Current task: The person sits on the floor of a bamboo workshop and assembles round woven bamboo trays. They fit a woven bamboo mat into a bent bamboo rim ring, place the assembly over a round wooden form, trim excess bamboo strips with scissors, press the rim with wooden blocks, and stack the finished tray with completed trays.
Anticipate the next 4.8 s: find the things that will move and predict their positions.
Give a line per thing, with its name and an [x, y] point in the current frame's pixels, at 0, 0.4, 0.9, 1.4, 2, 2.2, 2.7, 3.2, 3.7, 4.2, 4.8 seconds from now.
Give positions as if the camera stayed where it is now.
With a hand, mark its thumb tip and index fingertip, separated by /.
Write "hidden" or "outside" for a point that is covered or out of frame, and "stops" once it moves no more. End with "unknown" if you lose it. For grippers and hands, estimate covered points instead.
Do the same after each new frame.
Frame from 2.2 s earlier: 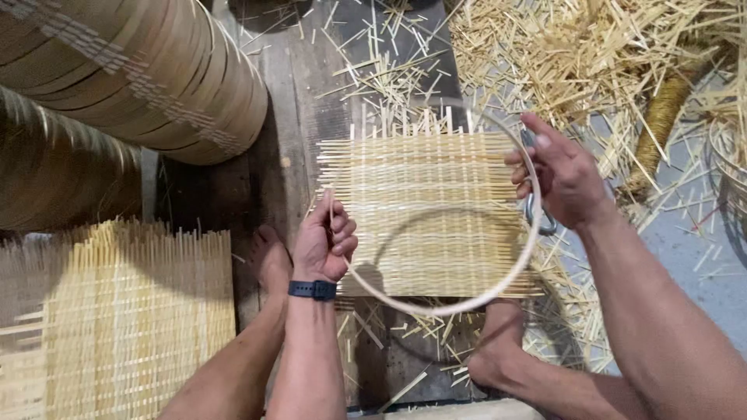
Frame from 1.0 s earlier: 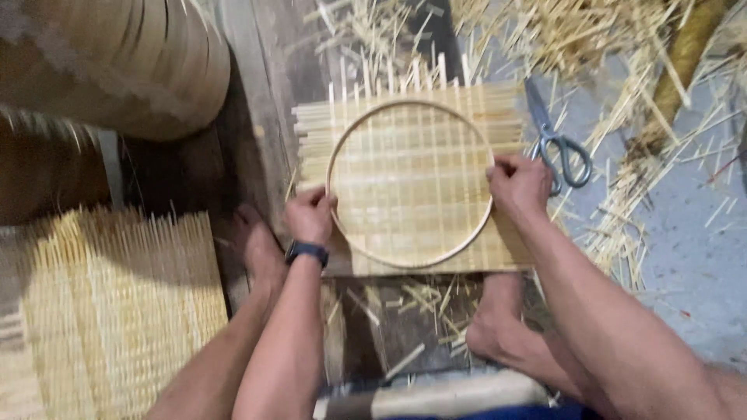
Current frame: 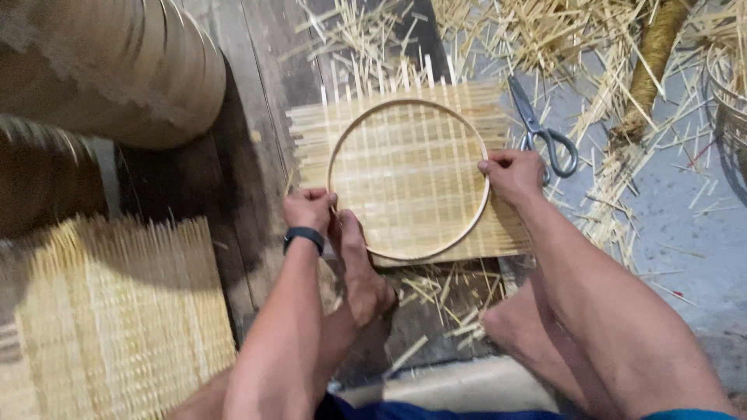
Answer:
bamboo rim ring: [407, 180] [412, 193] [422, 173] [419, 178] [421, 189] [419, 193] [416, 191] [396, 190] [396, 175] [399, 195] [401, 205]
woven bamboo mat: [407, 177] [407, 177] [417, 157] [420, 157] [424, 175] [421, 179] [417, 178] [399, 189] [401, 173] [400, 185] [408, 196]
large metal scissors: [538, 132] [538, 132] [538, 132] [538, 132] [538, 132] [538, 132] [538, 132] [538, 132] [538, 132] [538, 132] [518, 153]
left hand: [330, 195]/[326, 194] [334, 205]/[328, 201] [394, 96]/[392, 94] [401, 94]/[396, 100] [405, 100]/[391, 122] [399, 111]/[391, 129] [349, 132]/[346, 160] [317, 158]/[308, 158] [315, 155]/[316, 162] [274, 184]/[294, 192] [430, 178]/[360, 178]
right hand: [483, 163]/[492, 159] [491, 171]/[495, 168] [405, 252]/[390, 205] [421, 99]/[424, 87] [454, 110]/[456, 124] [451, 119]/[455, 135] [391, 96]/[393, 112] [541, 161]/[548, 155] [459, 179]/[465, 173] [504, 161]/[481, 167] [510, 191]/[535, 172]

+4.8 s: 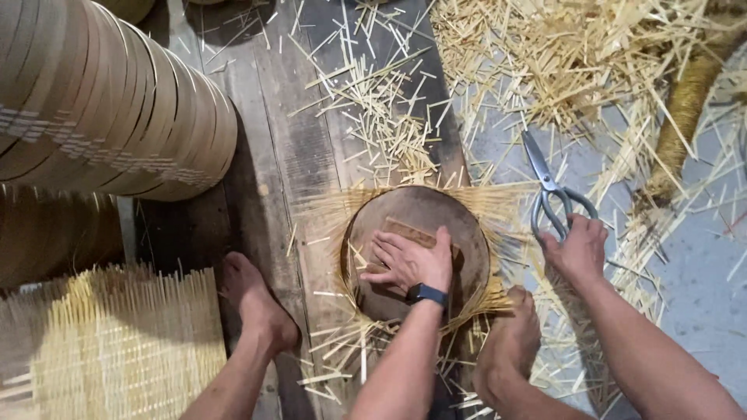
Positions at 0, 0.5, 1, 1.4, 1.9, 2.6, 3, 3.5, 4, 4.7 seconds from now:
bamboo rim ring: [416, 259] [400, 275] [408, 265] [410, 263] [412, 268] [414, 278] [421, 278] [416, 284] stops
woven bamboo mat: [416, 259] [400, 275] [408, 265] [410, 263] [412, 268] [414, 278] [418, 278] [414, 283] stops
round dark wooden form: [417, 257] [400, 275] [409, 265] [410, 263] [412, 270] [414, 279] [420, 280] [416, 285] [416, 283] [414, 279]
large metal scissors: [553, 191] [547, 214] [505, 245] [492, 223] [472, 217] [466, 219] [475, 220] [467, 219] [478, 227] [478, 223]
left hand: [446, 231]/[374, 231] [433, 274]/[351, 236] [442, 260]/[365, 227] [443, 261]/[367, 225] [441, 287]/[384, 220] [422, 320]/[422, 230] [444, 266]/[426, 244] [461, 291]/[437, 262] [453, 269]/[437, 242] [441, 311]/[424, 246]
right hand: [543, 236]/[573, 215] [549, 253]/[568, 229] [506, 267]/[527, 248] [500, 236]/[523, 216] [500, 232]/[509, 225] [495, 230]/[504, 213] [497, 226]/[504, 205] [506, 244]/[507, 230] [509, 234]/[512, 226] [505, 218]/[510, 235]

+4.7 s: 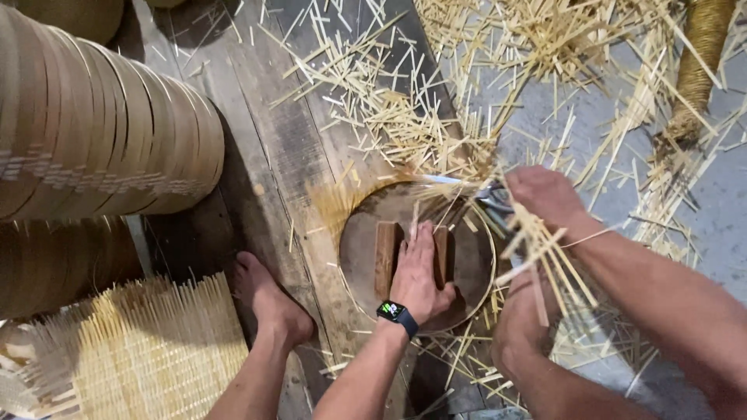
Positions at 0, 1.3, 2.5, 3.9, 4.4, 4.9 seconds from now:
bamboo rim ring: [417, 257] [421, 260] [415, 265] [423, 272] [415, 272] [416, 268]
round dark wooden form: [417, 257] [421, 261] [415, 266] [425, 275] [418, 275] [416, 269]
large metal scissors: [481, 192] [478, 193] [473, 189] [558, 169] stops
left hand: [448, 286]/[424, 223] [447, 244]/[432, 223] [455, 293]/[454, 258] [465, 200]/[453, 194] [437, 191]/[427, 176] [350, 236]/[345, 233]
right hand: [510, 184]/[517, 201] [517, 187]/[523, 185] [501, 196]/[499, 189] [493, 265]/[497, 257] [483, 259]/[495, 260] [484, 273]/[499, 275]

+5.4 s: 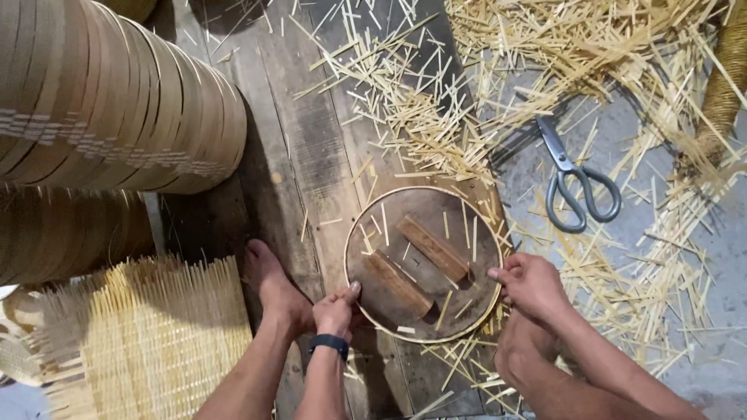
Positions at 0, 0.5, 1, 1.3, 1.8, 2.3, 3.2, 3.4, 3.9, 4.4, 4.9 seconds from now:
bamboo rim ring: [424, 264] [430, 245] [430, 247] [431, 236] [436, 248] [434, 245] [422, 233] [430, 242] [415, 188] [321, 206] [405, 236]
woven bamboo mat: hidden hidden hidden hidden hidden hidden hidden hidden [411, 185] [321, 206] [405, 239]
round dark wooden form: [424, 265] [438, 243] [437, 252] [438, 248] [439, 247] [439, 245] [434, 238] [433, 241] [425, 214] [473, 254] [459, 254]
left hand: [356, 284]/[357, 288] [431, 312]/[425, 312] [349, 193]/[356, 194] [357, 194]/[361, 198] [350, 187]/[347, 187] [337, 221]/[337, 227] [348, 261]/[351, 266] [368, 268]/[373, 281] [378, 246]/[364, 210] [199, 226]/[242, 230] [315, 206]/[326, 210]
right hand: [490, 273]/[502, 274] [510, 251]/[519, 256] [514, 261]/[518, 263] [512, 258]/[517, 258] [510, 256]/[517, 257] [510, 257]/[516, 257] [489, 247]/[509, 228] [402, 279]/[417, 245] [417, 238]/[417, 221] [493, 280]/[504, 256] [524, 289]/[518, 268]

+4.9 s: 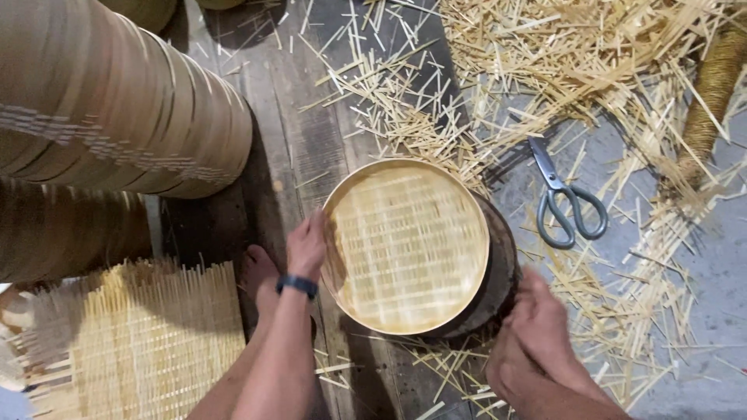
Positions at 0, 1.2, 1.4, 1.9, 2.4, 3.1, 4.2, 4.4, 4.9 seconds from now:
bamboo rim ring: [404, 246] outside outside outside outside hidden hidden hidden hidden
woven bamboo mat: [404, 249] outside outside outside outside hidden hidden hidden hidden
round dark wooden form: [458, 266] [452, 247] [460, 250] [459, 243] [459, 243] [415, 229] hidden hidden hidden
woven bamboo mat: [152, 344] [152, 344] [152, 344] [152, 344] [152, 344] [132, 388] [418, 271] [421, 263] [418, 251]
left hand: [318, 211]/[328, 216] [223, 243]/[236, 252] [226, 249]/[237, 253] [229, 248]/[243, 251] [226, 362]/[167, 335] [263, 310]/[236, 303] [383, 360]/[412, 343] [350, 287]/[314, 269] [417, 323]/[416, 257]
right hand: [521, 303]/[515, 281] [543, 267]/[540, 257] [545, 267]/[547, 254] [546, 263]/[545, 255] [512, 258]/[518, 263] [488, 272]/[484, 278] [512, 249]/[511, 249] [502, 251]/[503, 244] [501, 239]/[507, 232]

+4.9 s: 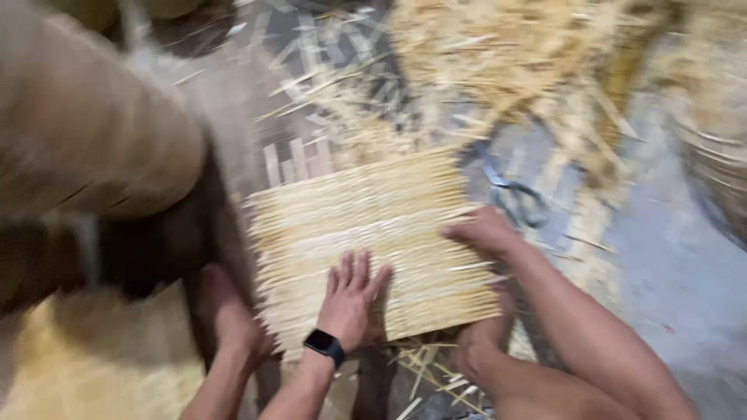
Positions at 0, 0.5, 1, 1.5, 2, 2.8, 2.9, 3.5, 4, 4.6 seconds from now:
woven bamboo mat: [373, 251] [360, 247] [360, 239] [367, 243] [396, 241] [384, 257] stops
bunch of bamboo rings: [712, 157] outside outside [727, 305] [718, 281] stops
bamboo rim ring: hidden hidden hidden hidden hidden [439, 211] [434, 217] [434, 254] [392, 223] [395, 226]
left hand: [377, 320]/[372, 257] [371, 329]/[382, 262] [369, 323]/[382, 259] [378, 324]/[391, 253] [425, 269]/[412, 215] [303, 210]/[327, 211] [308, 206]/[325, 226] [306, 217]/[317, 237] [304, 238]/[312, 239] [324, 250]/[316, 245]
right hand: [445, 234]/[448, 229] [705, 208]/[742, 138] [722, 325]/[733, 313] [712, 220]/[737, 193] [472, 284]/[479, 278] [552, 123]/[526, 152] [537, 136]/[519, 165] [506, 191]/[484, 174] [469, 206]/[469, 194] [464, 209]/[468, 202]

